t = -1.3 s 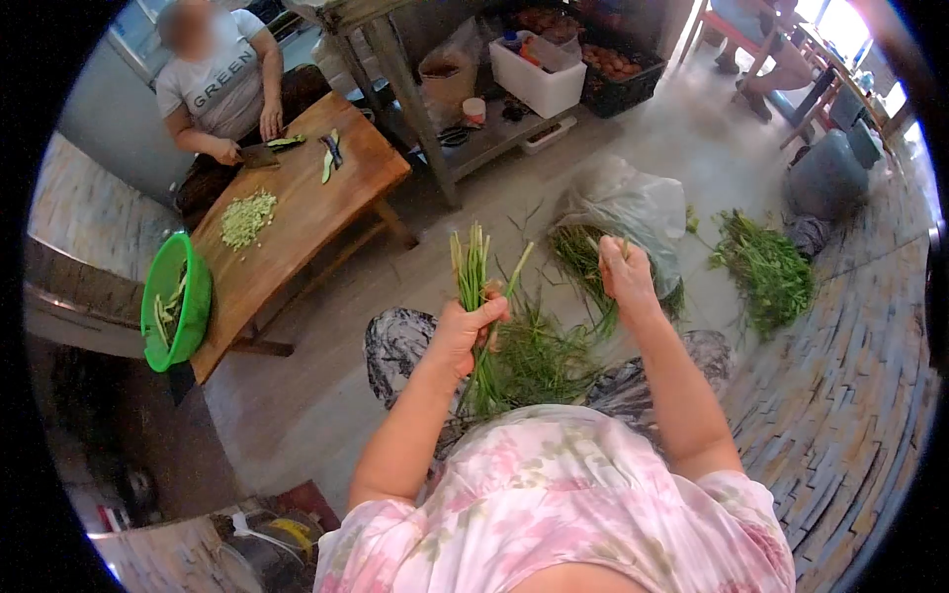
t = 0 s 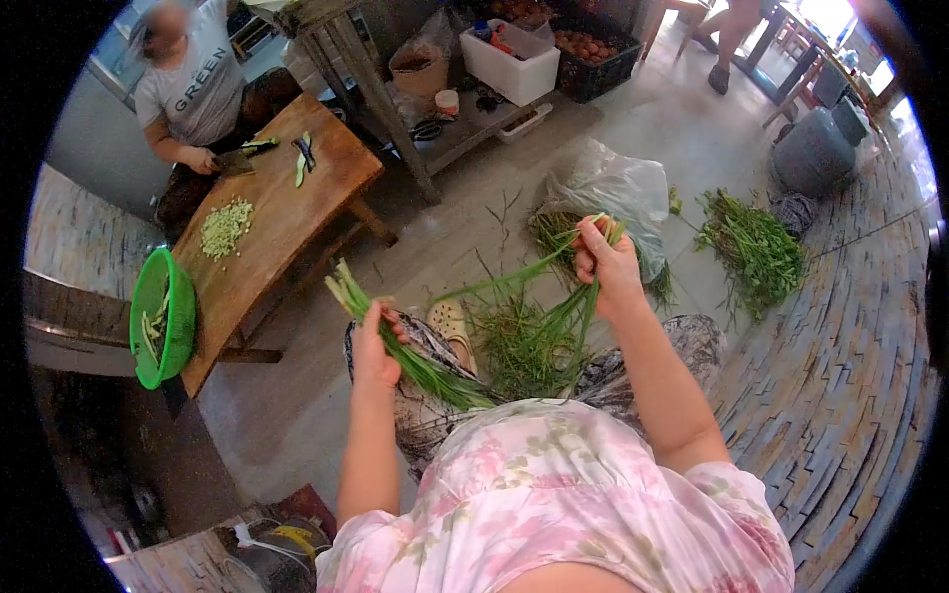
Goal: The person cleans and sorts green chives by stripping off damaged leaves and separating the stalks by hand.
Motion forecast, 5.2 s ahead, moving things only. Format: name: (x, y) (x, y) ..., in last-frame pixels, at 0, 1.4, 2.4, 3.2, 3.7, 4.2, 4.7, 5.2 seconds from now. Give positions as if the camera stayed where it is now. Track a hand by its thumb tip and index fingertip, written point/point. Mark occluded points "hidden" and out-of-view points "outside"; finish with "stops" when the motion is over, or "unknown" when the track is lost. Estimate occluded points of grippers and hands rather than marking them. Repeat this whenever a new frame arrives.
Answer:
bunch of cleaned green chives: (581, 296) (573, 310) (583, 325) (613, 354) (606, 355) (610, 355) (619, 351) (626, 356)
small bunch of untrimmed chives: (393, 341) (434, 326) (513, 311) (527, 323) (512, 324) (542, 314) (467, 306) (483, 330)
left hand: (381, 299)/(390, 308) (452, 298)/(449, 295) (540, 303)/(541, 298) (547, 311)/(546, 329) (524, 298)/(539, 312) (580, 317)/(576, 307) (500, 292)/(497, 284) (509, 307)/(515, 309)
right hand: (590, 225)/(588, 230) (573, 240)/(574, 247) (576, 269)/(579, 275) (603, 301)/(602, 303) (614, 296)/(609, 295) (615, 303)/(608, 302) (651, 294)/(637, 283) (692, 287)/(685, 280)

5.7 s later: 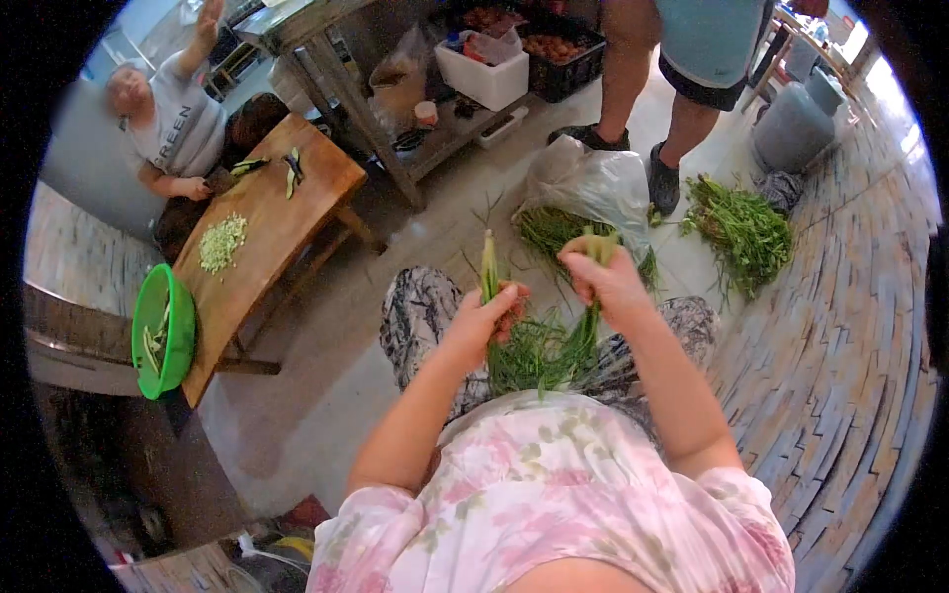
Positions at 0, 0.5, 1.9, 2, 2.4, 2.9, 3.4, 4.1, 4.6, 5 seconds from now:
bunch of cleaned green chives: (590, 308) (562, 315) (586, 315) (600, 314) (623, 302) (593, 313) (584, 322) (566, 303) (533, 300) (496, 317)
small bunch of untrimmed chives: (492, 296) (514, 300) (505, 301) (486, 295) (481, 316) (514, 316) (523, 310) (495, 274) hidden hidden
left hand: (514, 287)/(523, 293) (527, 290)/(539, 300) (527, 290)/(533, 291) (502, 283)/(514, 289) (489, 291)/(500, 297) (524, 298)/(543, 311) (539, 298)/(553, 305) (528, 268)/(526, 270) (506, 282)/(510, 280) (464, 288)/(453, 291)
right hand: (571, 258)/(566, 258) (533, 265)/(538, 265) (580, 263)/(579, 267) (597, 254)/(591, 260) (660, 232)/(654, 237) (579, 269)/(576, 271) (559, 284)/(562, 285) (541, 252)/(542, 256) (515, 273)/(514, 266) (467, 283)/(459, 281)

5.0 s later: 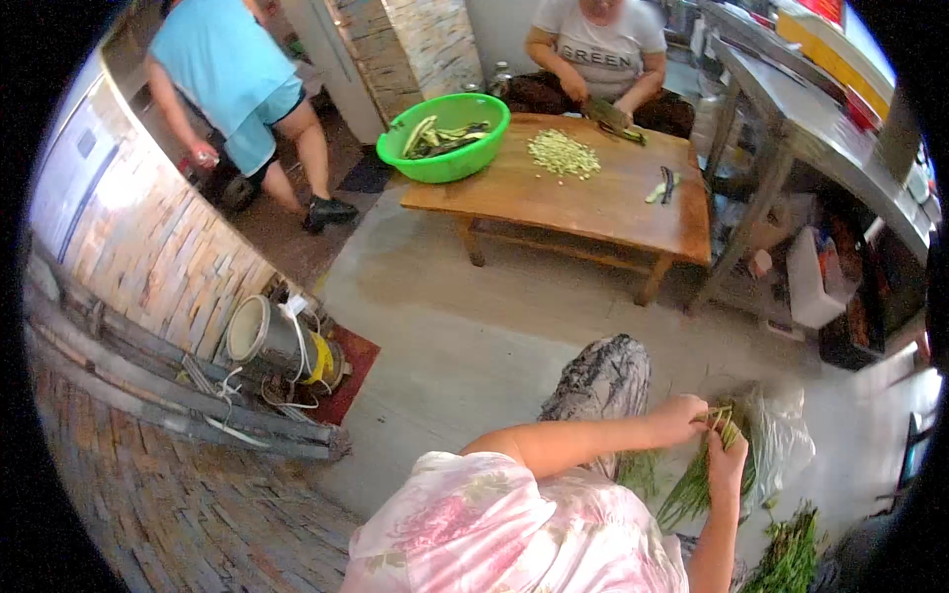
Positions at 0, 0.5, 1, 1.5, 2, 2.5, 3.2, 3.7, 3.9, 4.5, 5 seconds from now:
bunch of cleaned green chives: (700, 467) (726, 458) (800, 494) (773, 503) (739, 493) (724, 483) (711, 492) (713, 495) (714, 495) (688, 476) (683, 468)
left hand: (706, 428)/(697, 420) (693, 356)/(687, 351) (667, 461)/(675, 443) (711, 431)/(711, 438) (722, 440)/(732, 427) (717, 450)/(727, 442) (724, 441)/(723, 438) (720, 459)/(716, 455) (722, 457)/(716, 457) (708, 434)/(704, 433) (675, 435)/(668, 438)
right hand: (715, 430)/(712, 423) (745, 416)/(745, 416) (841, 481)/(837, 486) (806, 480)/(801, 477) (766, 455)/(764, 456) (740, 441)/(737, 443) (726, 454)/(725, 457) (725, 458)/(724, 462) (727, 459)/(726, 463) (702, 440)/(712, 431) (671, 432)/(683, 419)

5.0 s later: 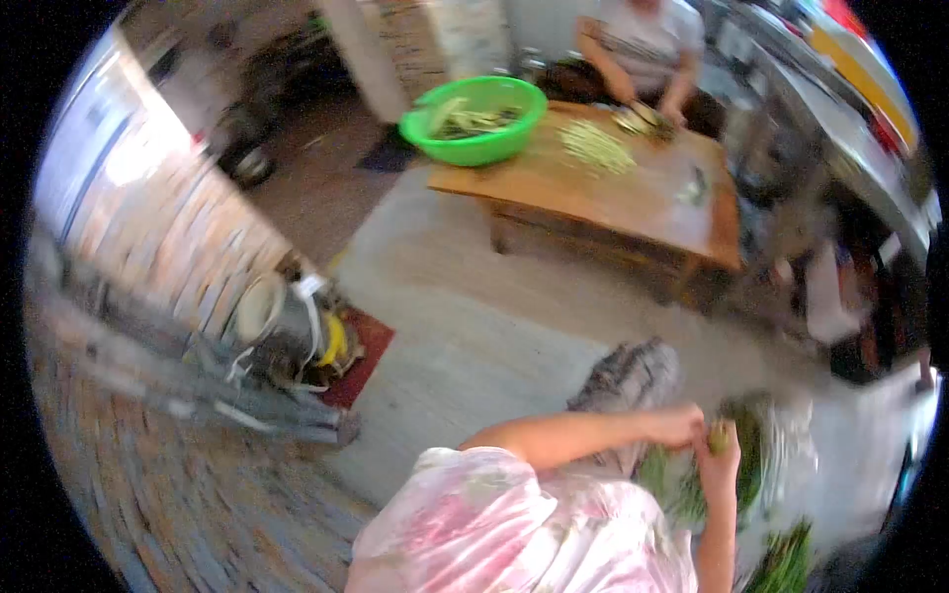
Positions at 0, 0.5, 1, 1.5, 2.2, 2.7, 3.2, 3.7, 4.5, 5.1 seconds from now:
bunch of cleaned green chives: (703, 474) (764, 506) (766, 538) (758, 532) (754, 539) (746, 527) (756, 523) outside outside outside
left hand: (696, 441)/(689, 443) (732, 389)/(733, 389) (735, 424)/(725, 425) (709, 512)/(696, 513) (750, 459)/(755, 443) (738, 506)/(724, 500) (740, 525)/(733, 508) (652, 481)/(665, 470) (630, 496)/(644, 485) (688, 478)/(692, 467)
right hand: (694, 438)/(707, 426) (825, 499)/(823, 493) (821, 551)/(823, 547) (815, 548)/(817, 545) (813, 558)/(814, 554) (800, 541)/(799, 538) (803, 543)/(802, 540) outside outside (803, 522)/(805, 513)

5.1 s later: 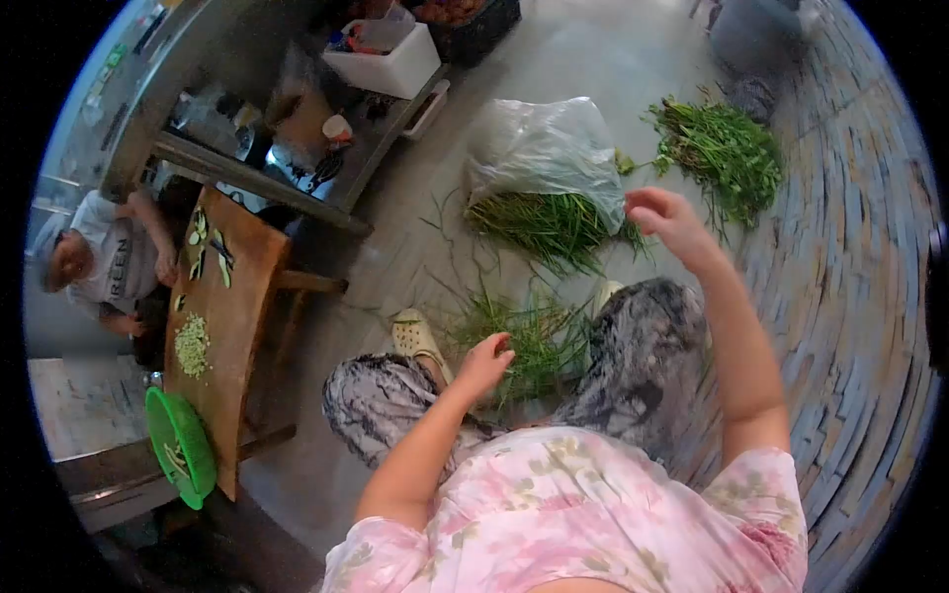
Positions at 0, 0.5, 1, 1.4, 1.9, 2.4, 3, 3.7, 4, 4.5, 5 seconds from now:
thick bunch of untrimmed chives: hidden hidden hidden (533, 179) (551, 167) (561, 173) (562, 175) (655, 157) (552, 186) (468, 352) (443, 399)
translucent plastic bag: (543, 151) (543, 151) (540, 131) (544, 136) stops
left hand: (510, 353)/(504, 336) (502, 231)/(500, 216) (499, 162)/(493, 140) (499, 154)/(496, 161) (494, 160)/(489, 157) (551, 183)/(553, 171) (551, 172)/(557, 161) (551, 181)/(553, 176) (549, 168)/(569, 154) (492, 381)/(500, 349) (449, 416)/(472, 399)
right hand: (636, 211)/(626, 196) (529, 223)/(523, 205) (530, 163)/(532, 143) (514, 178)/(521, 153) (547, 173)/(548, 166) (554, 176)/(556, 156) (556, 177)/(554, 165) (691, 123)/(703, 121) (603, 132)/(596, 131) (503, 279)/(478, 281) (496, 351)/(501, 362)

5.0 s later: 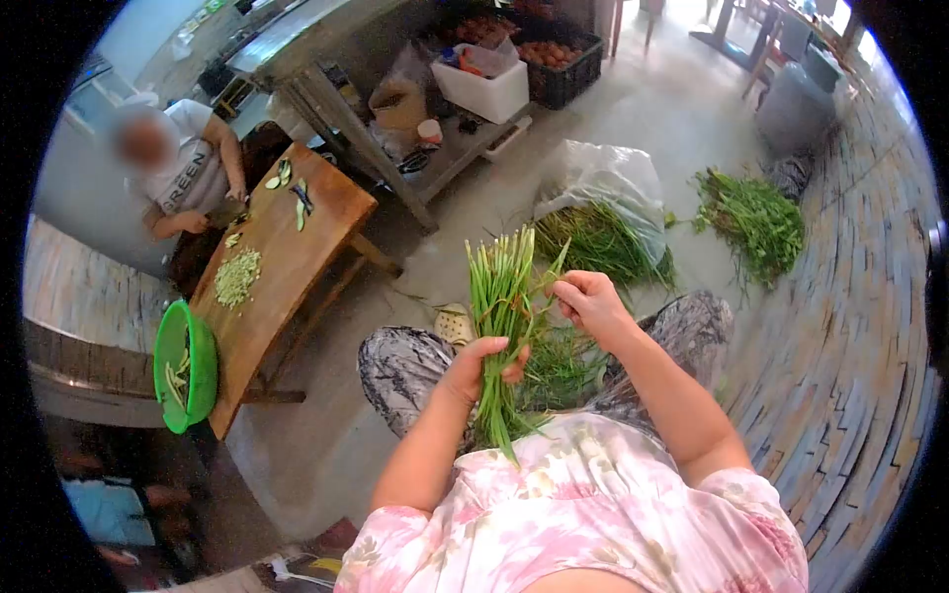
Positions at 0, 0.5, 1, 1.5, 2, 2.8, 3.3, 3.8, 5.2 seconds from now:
thick bunch of untrimmed chives: (500, 326) (495, 331) (484, 333) (491, 334) (478, 332) (441, 327) (526, 302) (506, 300) (496, 307)
left hand: (502, 340)/(524, 334) (499, 346)/(518, 346) (480, 348)/(507, 355) (489, 354)/(514, 350) (475, 344)/(507, 327) (455, 345)/(461, 312) (552, 308)/(548, 291) (526, 300)/(516, 285) (518, 314)/(510, 304)
right hand: (556, 288)/(557, 301) (561, 282)/(556, 293) (619, 276)/(603, 270) (548, 261)/(546, 266) (583, 248)/(580, 262) (669, 223)/(667, 241) (585, 249)/(582, 259) (593, 258)/(587, 258) (612, 254)/(606, 272)

